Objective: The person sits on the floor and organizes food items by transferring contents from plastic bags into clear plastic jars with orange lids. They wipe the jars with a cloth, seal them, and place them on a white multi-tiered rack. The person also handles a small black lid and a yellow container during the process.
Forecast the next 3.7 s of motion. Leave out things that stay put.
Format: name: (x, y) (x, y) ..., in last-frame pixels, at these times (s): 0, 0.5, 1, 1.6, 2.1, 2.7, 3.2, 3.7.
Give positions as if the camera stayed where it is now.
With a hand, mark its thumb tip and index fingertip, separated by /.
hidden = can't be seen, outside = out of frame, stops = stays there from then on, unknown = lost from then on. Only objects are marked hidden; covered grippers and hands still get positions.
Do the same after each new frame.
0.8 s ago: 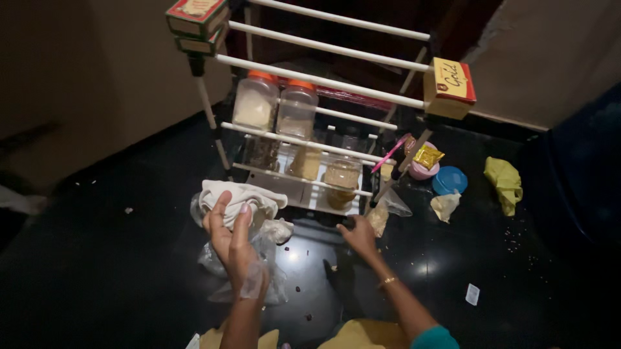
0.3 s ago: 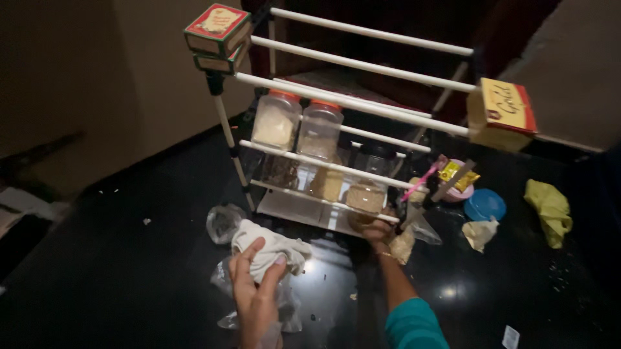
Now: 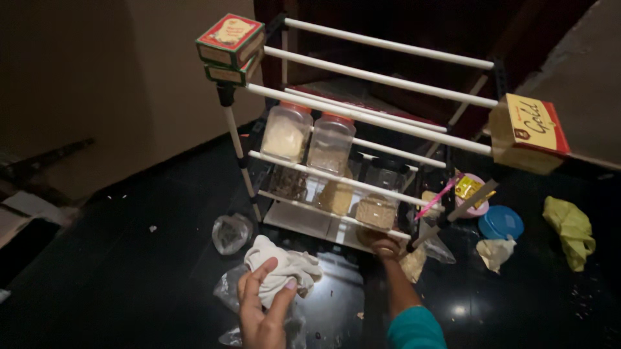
white cloth: (281, 266) (275, 270) (273, 267) (272, 266) (285, 248) (272, 250) (230, 242) (244, 238)
yellow container with golden lid: (372, 236) (370, 236) (366, 236) (367, 265) (363, 281) (310, 288) (275, 260) (289, 260)
left hand: (293, 283)/(277, 261) (287, 287)/(272, 265) (291, 289)/(272, 264) (294, 283)/(275, 260) (340, 324)/(295, 242) (325, 335)/(296, 260) (297, 291)/(259, 246) (308, 291)/(270, 244)
right hand: (368, 226)/(390, 217) (365, 227)/(386, 216) (360, 232)/(385, 220) (352, 266)/(384, 254) (381, 288)/(382, 233) (362, 226)/(372, 214) (359, 200)/(401, 194) (370, 204)/(399, 197)

